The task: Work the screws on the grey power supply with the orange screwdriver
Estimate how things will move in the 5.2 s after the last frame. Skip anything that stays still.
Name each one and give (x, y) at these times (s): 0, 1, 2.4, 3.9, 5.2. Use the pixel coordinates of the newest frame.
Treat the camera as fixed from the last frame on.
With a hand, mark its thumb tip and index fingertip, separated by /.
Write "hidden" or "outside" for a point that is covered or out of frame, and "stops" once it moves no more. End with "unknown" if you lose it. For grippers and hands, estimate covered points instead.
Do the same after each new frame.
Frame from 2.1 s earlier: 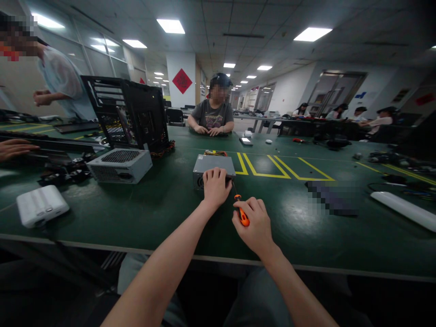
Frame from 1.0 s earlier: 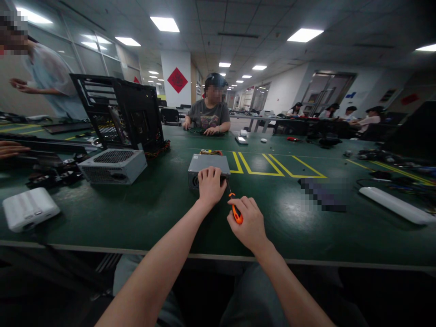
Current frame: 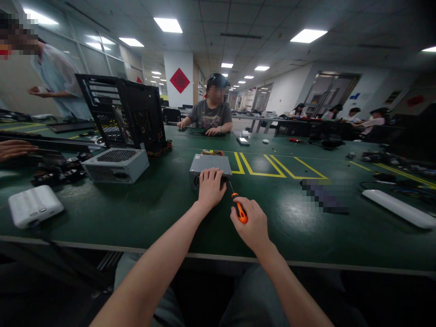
orange and black screwdriver: (238, 207) (242, 204) (246, 201) (236, 207) (239, 204)
left hand: (211, 188)/(211, 178) (194, 180)/(191, 167) (185, 175)/(179, 168) (205, 187)/(209, 177) (209, 193)/(214, 187)
right hand: (222, 215)/(221, 208) (225, 211)/(224, 203) (231, 207)/(230, 204) (220, 214)/(219, 210) (223, 212)/(224, 203)

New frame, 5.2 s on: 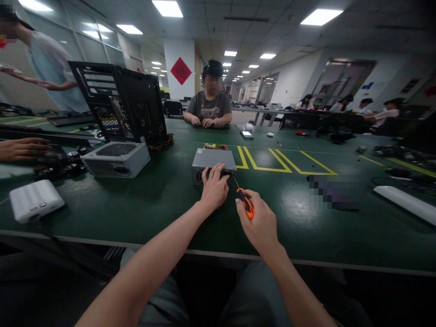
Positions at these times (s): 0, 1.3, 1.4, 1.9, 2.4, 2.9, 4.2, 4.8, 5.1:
orange and black screwdriver: (245, 201) (243, 205) (241, 205) (244, 201) (248, 190) (248, 190) (242, 192) stops
right hand: (227, 209)/(229, 199) (226, 213)/(226, 207) (226, 215)/(224, 209) (226, 211)/(231, 203) (232, 198)/(233, 192) (232, 202)/(233, 194) (226, 206)/(221, 203) stops

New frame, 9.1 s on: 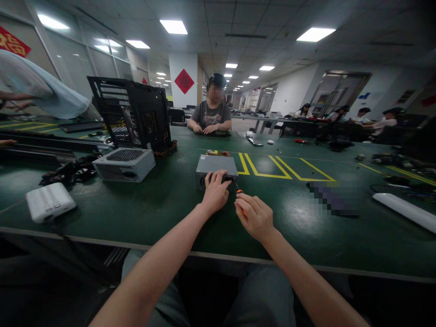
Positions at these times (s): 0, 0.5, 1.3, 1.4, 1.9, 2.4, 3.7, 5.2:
orange and black screwdriver: (242, 198) (243, 206) (239, 209) (239, 209) (241, 209) (242, 208) (247, 208) (248, 206)
left hand: (212, 195)/(220, 188) (212, 194)/(220, 188) (212, 195)/(220, 187) (213, 195)/(220, 188) (178, 158)/(160, 148) (196, 166)/(198, 160) (215, 199)/(218, 186) (218, 203)/(219, 186)
right hand: (226, 212)/(223, 209) (226, 214)/(224, 211) (222, 216)/(221, 215) (222, 216)/(221, 215) (222, 216)/(222, 216) (224, 215)/(222, 215) (232, 216)/(230, 212) (230, 213)/(232, 207)

